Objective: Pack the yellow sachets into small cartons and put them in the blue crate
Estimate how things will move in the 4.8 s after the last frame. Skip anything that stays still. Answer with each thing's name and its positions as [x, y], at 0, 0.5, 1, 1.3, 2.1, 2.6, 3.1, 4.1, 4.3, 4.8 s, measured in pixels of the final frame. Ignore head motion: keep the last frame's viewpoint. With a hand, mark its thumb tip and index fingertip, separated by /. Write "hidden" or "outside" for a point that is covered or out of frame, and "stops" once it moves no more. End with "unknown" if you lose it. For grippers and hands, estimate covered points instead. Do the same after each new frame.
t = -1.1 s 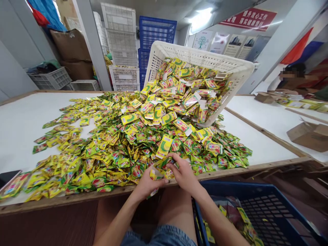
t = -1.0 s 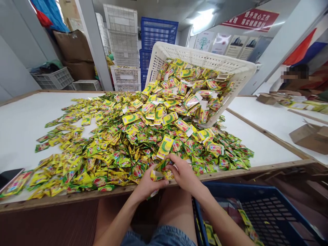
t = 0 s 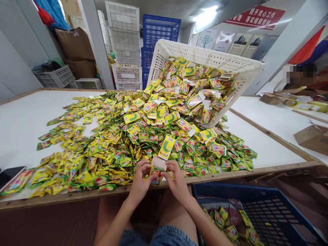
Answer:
small yellow carton: [167, 147] [167, 147] [167, 147] [167, 147] [167, 147] [151, 190] [156, 184] [158, 181] [160, 180] [161, 173]
bunch of yellow-green sachets: hidden hidden hidden hidden hidden hidden [174, 168] [165, 167] [165, 173] hidden
left hand: [156, 174]/[151, 163] [150, 173]/[151, 166] [153, 174]/[155, 171] [152, 176]/[155, 172] [151, 179]/[153, 174] [157, 193]/[160, 183] [168, 173]/[169, 170] [172, 179]/[169, 168] [173, 182]/[170, 167] [170, 176]/[167, 159]
right hand: [164, 172]/[163, 165] [162, 170]/[159, 166] [159, 173]/[156, 171] [161, 176]/[155, 172] [168, 168]/[162, 159] [168, 178]/[163, 176] [174, 169]/[175, 169] [172, 167]/[169, 162] [171, 173]/[164, 172] [164, 170]/[161, 172]

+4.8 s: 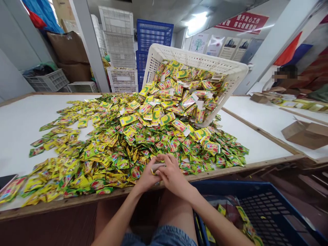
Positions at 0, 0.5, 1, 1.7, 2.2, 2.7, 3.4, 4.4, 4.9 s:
small yellow carton: [158, 173] [155, 172] [154, 175] [156, 176] [182, 183] hidden hidden hidden hidden
small yellow carton: [179, 126] [179, 126] [179, 126] [179, 126] [179, 126] [181, 125] [146, 193] [144, 185] [145, 186]
bunch of yellow-green sachets: hidden hidden hidden hidden hidden hidden hidden [163, 162] [159, 171]
left hand: [167, 175]/[164, 159] [153, 176]/[152, 165] [152, 174]/[155, 167] [154, 172]/[156, 170] [148, 180]/[149, 170] [157, 183]/[159, 180] [153, 185]/[155, 176] [149, 178]/[151, 170] [153, 180]/[154, 172]
right hand: [160, 170]/[158, 172] [163, 173]/[162, 168] [161, 170]/[156, 168] [160, 169]/[158, 169] [186, 175]/[182, 175] [184, 133]/[185, 134] [156, 161]/[157, 153] [166, 162]/[165, 162] [160, 171]/[159, 169]

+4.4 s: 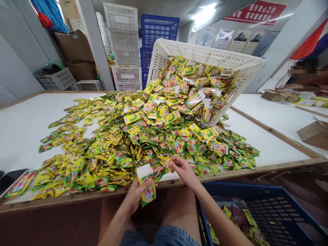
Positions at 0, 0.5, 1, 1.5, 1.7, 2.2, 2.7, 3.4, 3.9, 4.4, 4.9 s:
small yellow carton: [147, 186] [149, 187] [154, 189] [153, 190] [157, 182] [162, 175] [160, 175] [164, 179] [163, 176] [163, 180] [166, 181]
bunch of yellow-green sachets: [167, 163] [163, 172] [163, 166] [161, 172] hidden hidden hidden hidden hidden hidden hidden
left hand: [153, 179]/[155, 170] [156, 181]/[157, 173] [165, 182]/[163, 181] [168, 184]/[165, 183] [171, 180]/[169, 177] [171, 174]/[167, 164] [161, 177]/[161, 172] [161, 180]/[163, 176] [162, 171]/[162, 170] [163, 176]/[164, 175] [163, 179]/[163, 179]
right hand: [170, 162]/[169, 163] [163, 172]/[163, 169] [164, 167]/[163, 159] [159, 177]/[155, 165] [162, 170]/[161, 171] [169, 172]/[164, 170] [168, 173]/[164, 171] [168, 179]/[165, 175] [168, 173]/[166, 171] [169, 175]/[167, 175] [170, 179]/[167, 180]

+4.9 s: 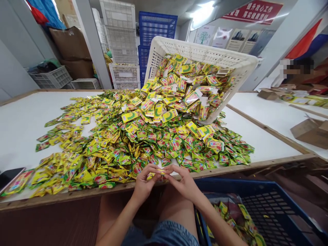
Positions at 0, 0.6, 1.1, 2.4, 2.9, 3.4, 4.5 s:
small yellow carton: [147, 105] [147, 105] [147, 105] [149, 105] [157, 198] [159, 219] [155, 179]
bunch of yellow-green sachets: hidden hidden hidden hidden hidden [181, 134] [167, 162]
left hand: [160, 175]/[160, 175] [159, 173]/[160, 172] [158, 176]/[161, 174] [150, 117]/[151, 117] [155, 170]/[157, 172] [160, 231]/[167, 227] [163, 174]/[161, 167]
right hand: [166, 175]/[164, 176] [171, 175]/[167, 172] [167, 177]/[162, 172] [193, 172]/[188, 170] [187, 143]/[186, 138] [182, 139]/[177, 133] [166, 165]/[165, 161]

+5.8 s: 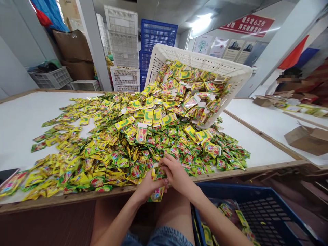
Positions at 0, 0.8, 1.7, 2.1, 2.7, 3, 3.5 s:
small yellow carton: [157, 186] [162, 176] [158, 171] [157, 170] [156, 171] [157, 171] [159, 176]
left hand: [169, 181]/[166, 175] [169, 179]/[171, 170] [165, 174]/[164, 164] [165, 174]/[162, 160] [154, 173]/[155, 167] [154, 174]/[156, 169] [155, 176]/[159, 171]
right hand: [164, 166]/[159, 169] [164, 173]/[161, 172] [158, 169]/[158, 172] [156, 168]/[157, 174] [166, 171]/[164, 166] [162, 169]/[157, 170] [163, 174]/[159, 170]

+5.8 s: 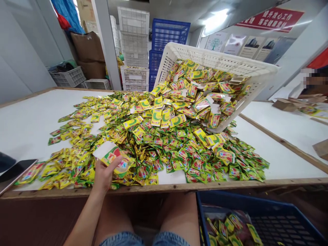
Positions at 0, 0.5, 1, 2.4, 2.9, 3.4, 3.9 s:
small yellow carton: [115, 159] [102, 177] [134, 181] [149, 183] [155, 180] [151, 180] [156, 191]
bunch of yellow-green sachets: hidden hidden [153, 150] [167, 173] [168, 183] [171, 177] [165, 171]
left hand: [121, 156]/[120, 151] [112, 172]/[112, 162] [145, 176]/[144, 177] [156, 177]/[158, 170] [163, 186]/[164, 173] [160, 180]/[160, 176] [168, 187]/[166, 185]

